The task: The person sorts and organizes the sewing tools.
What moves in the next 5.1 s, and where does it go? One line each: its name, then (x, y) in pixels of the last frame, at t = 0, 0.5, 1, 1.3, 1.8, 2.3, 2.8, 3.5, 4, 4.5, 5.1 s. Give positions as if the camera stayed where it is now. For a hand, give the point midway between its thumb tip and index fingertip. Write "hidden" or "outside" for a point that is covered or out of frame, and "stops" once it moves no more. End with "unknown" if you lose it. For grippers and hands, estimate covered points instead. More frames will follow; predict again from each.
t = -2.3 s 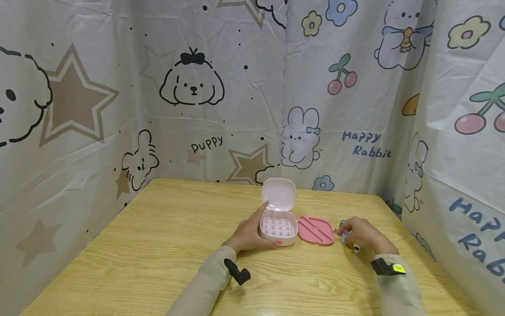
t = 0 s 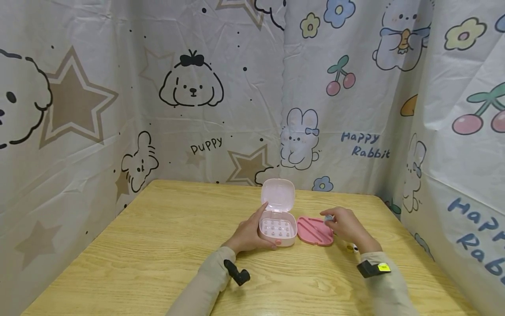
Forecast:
light blue thread spool: (328, 218) (325, 216) (321, 215) (318, 213) (308, 213) (296, 215) (292, 215) (289, 217) stops
right hand: (320, 217) (318, 215) (315, 213) (312, 211) (304, 211) (292, 214) (287, 213) (284, 217) stops

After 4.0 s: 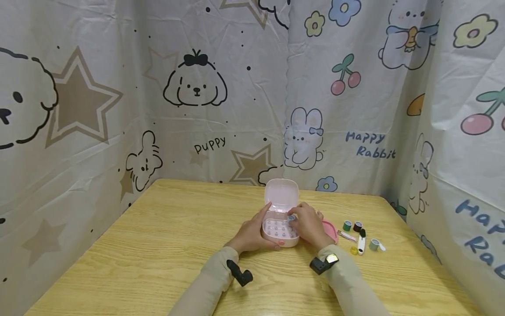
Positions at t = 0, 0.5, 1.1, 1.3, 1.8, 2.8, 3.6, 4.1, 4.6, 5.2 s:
right hand: (287, 217) (286, 219) (287, 219) (287, 220) (288, 218) (295, 216) (315, 215) (331, 219) (348, 224) (363, 234)

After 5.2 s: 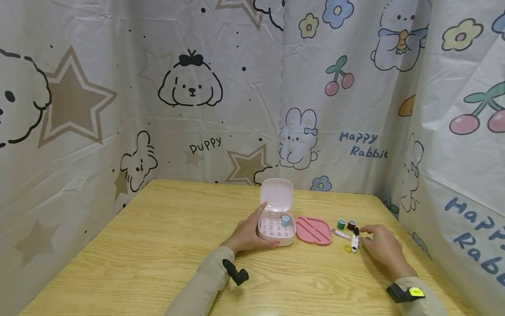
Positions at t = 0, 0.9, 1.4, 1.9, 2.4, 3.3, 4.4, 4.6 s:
gray-green thread spool: hidden (369, 240) (369, 238) (369, 236) (367, 234) (354, 228) (333, 222) (330, 220)
right hand: (356, 232) (358, 236) (358, 235) (359, 232) (358, 230) (345, 226) (324, 219) (321, 218)

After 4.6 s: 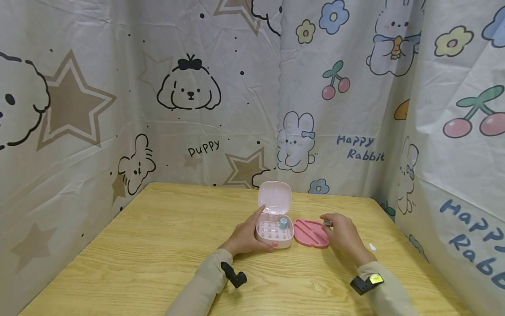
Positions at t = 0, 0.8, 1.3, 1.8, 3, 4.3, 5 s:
gray-green thread spool: (327, 222) (312, 219) (300, 217) (289, 214) (275, 218) stops
right hand: (319, 220) (305, 217) (293, 215) (283, 213) (271, 218) stops

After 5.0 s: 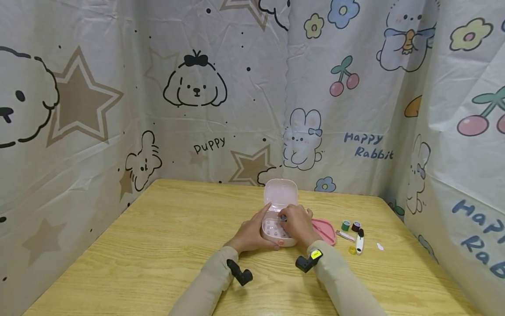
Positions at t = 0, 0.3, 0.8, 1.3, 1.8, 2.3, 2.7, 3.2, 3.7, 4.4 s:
right hand: (278, 218) (278, 218) (278, 218) (279, 218) (284, 212) (300, 208) (320, 206) (340, 212) (348, 213) (351, 220)

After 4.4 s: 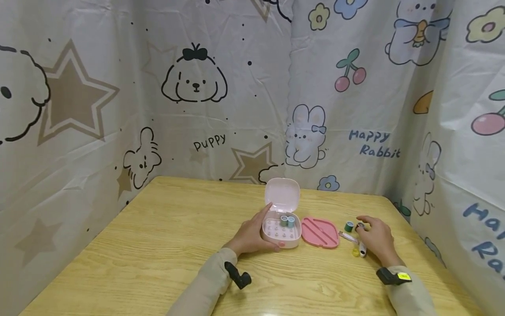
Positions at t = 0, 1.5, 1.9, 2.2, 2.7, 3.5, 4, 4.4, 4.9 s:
dark maroon thread spool: (361, 227) (361, 225) (361, 224) (360, 220) (359, 218) (347, 216) (341, 214) (334, 213) (326, 214)
right hand: (355, 221) (354, 222) (354, 220) (353, 218) (351, 216) (342, 210) (336, 208) (331, 208) (323, 208)

